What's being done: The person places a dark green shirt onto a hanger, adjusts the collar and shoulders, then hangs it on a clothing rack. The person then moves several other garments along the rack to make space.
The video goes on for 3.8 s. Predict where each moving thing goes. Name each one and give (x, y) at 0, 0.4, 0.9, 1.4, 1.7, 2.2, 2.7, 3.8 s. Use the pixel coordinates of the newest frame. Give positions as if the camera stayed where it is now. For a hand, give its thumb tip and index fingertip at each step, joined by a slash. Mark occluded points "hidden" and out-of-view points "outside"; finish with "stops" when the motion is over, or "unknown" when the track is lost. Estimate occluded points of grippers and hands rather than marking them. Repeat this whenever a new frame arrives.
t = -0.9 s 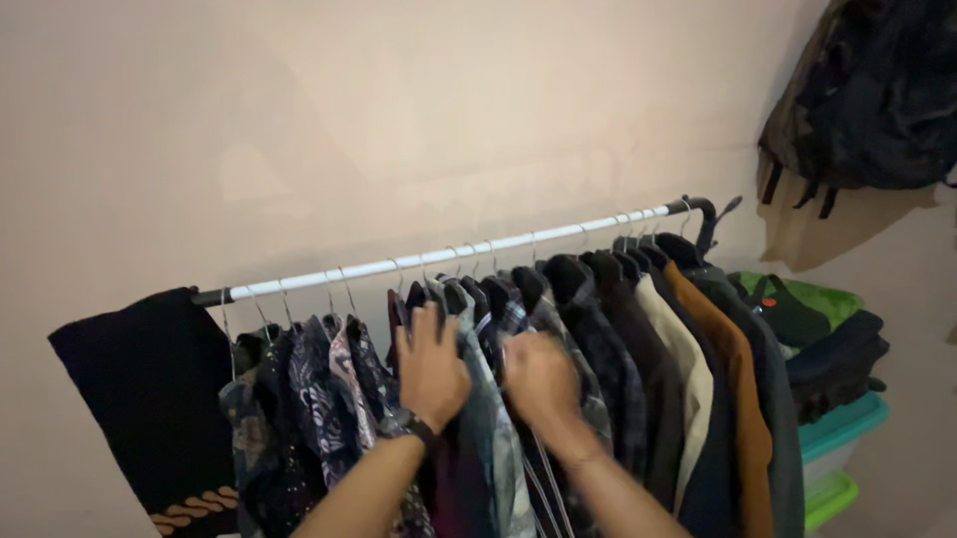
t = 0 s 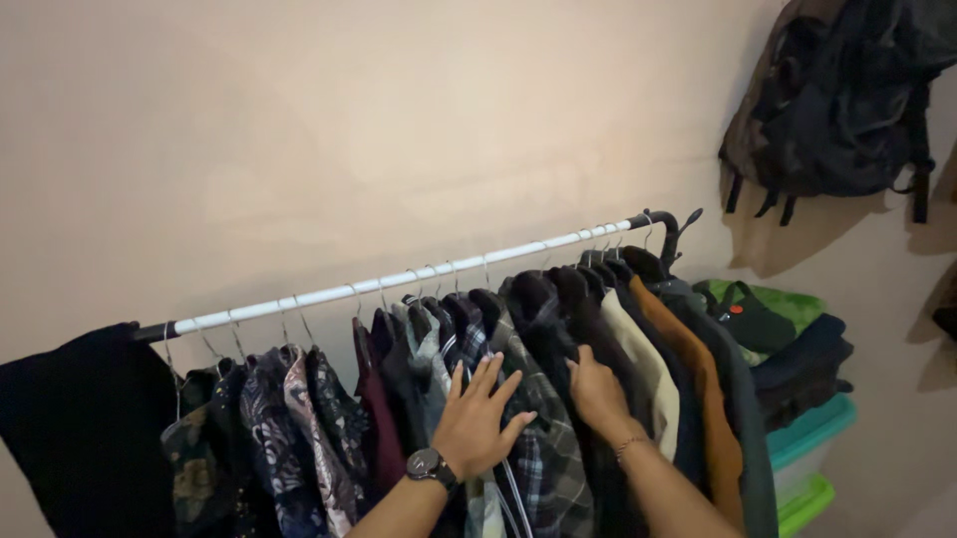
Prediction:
orange-brown jacket: (703, 389) (703, 389) (703, 389) (703, 389) (703, 389) (703, 389) (699, 408) (662, 403)
cream shirt: (655, 381) (655, 381) (655, 381) (636, 388) (647, 420) (637, 411) (642, 420) (539, 373)
navy jacket: (683, 411) (683, 411) (683, 411) (683, 411) (683, 411) (676, 460) (679, 436) (574, 399)
dark brown shirt: (621, 366) (610, 376) (601, 399) (632, 404) (642, 423) (631, 424) (633, 421) (595, 359)
dark plaid shirt: (568, 381) (570, 394) (570, 394) (593, 399) (605, 419) (587, 423) (592, 423) (570, 365)
dark white-striped shirt: (493, 448) (491, 447) (486, 440) (471, 381) stops
left hand: (529, 416)/(515, 371) (527, 417)/(514, 373) (528, 418)/(514, 375) (584, 379)/(593, 347) (608, 362)/(619, 328) (604, 373)/(614, 350) (617, 361)/(626, 339) (638, 429)/(631, 418)
right hand: (569, 360)/(580, 360) (578, 340)/(591, 339) (574, 346)/(581, 342) (609, 329)/(622, 329) (620, 336)/(621, 329) (617, 348)/(620, 342) (645, 324)/(662, 324) (692, 323)/(692, 325)

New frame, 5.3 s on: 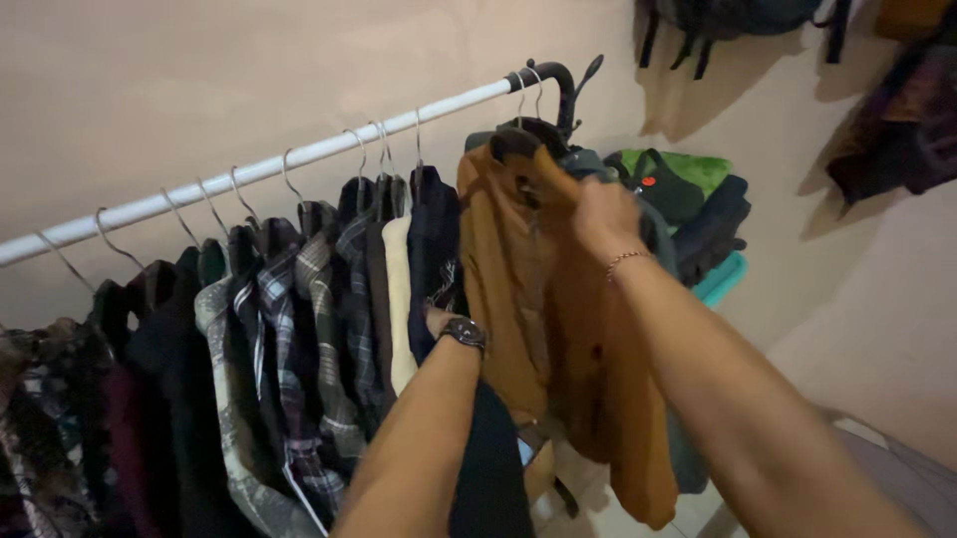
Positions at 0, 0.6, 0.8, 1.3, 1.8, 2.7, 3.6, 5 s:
orange-brown jacket: (568, 314) (545, 305) (552, 298) (557, 308) (548, 309) stops
cream shirt: (399, 306) (444, 330) (469, 383) (465, 347) stops
navy jacket: (456, 381) (508, 405) (526, 401) (539, 402) stops
dark white-striped shirt: (257, 351) (257, 351) (257, 351) (257, 351) (272, 465) (257, 458) (342, 441) (243, 523)
light grey patterned shirt: (227, 374) (227, 374) (227, 374) (227, 374) (227, 374) (241, 424) (260, 486) (199, 519)
maroon shirt: (127, 426) (127, 426) (127, 426) (127, 426) (127, 426) (127, 426) outside outside
left hand: (531, 361)/(519, 344) (528, 334)/(508, 324) (519, 332)/(490, 307) (500, 286)/(500, 264) (331, 314)/(341, 291) (212, 474)/(246, 430) (223, 485)/(246, 456) (179, 509)/(196, 461)
right hand: (578, 210)/(588, 200) (526, 221)/(557, 210) (532, 237)/(553, 218) (544, 251)/(582, 213) (338, 401)/(346, 348) (224, 522)/(241, 486) outside outside/(290, 519)

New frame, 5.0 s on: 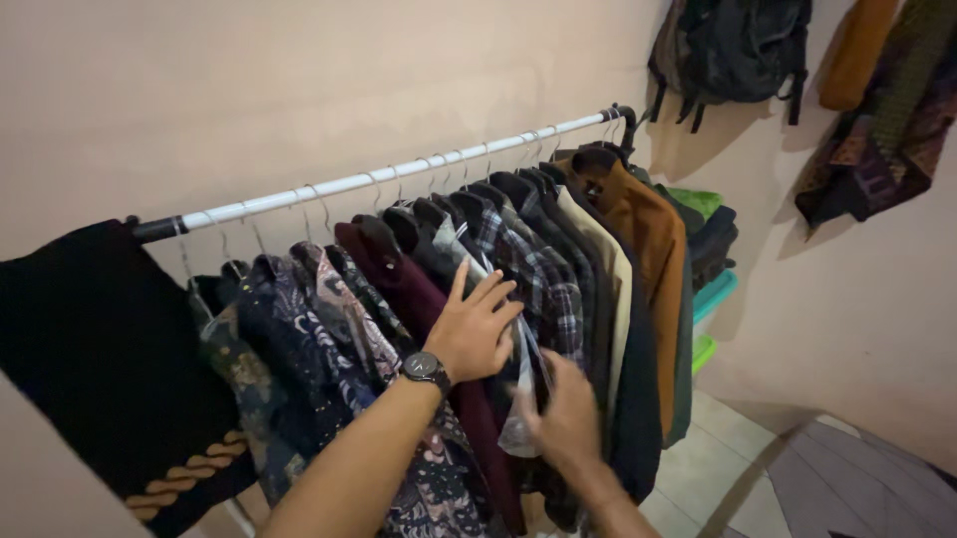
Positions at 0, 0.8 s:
light grey patterned shirt: (501, 351) (499, 316)
maroon shirt: (456, 381) (455, 350)
left hand: (503, 336)/(513, 309) (416, 376)/(420, 323)
right hand: (528, 390)/(551, 354) (468, 402)/(486, 370)

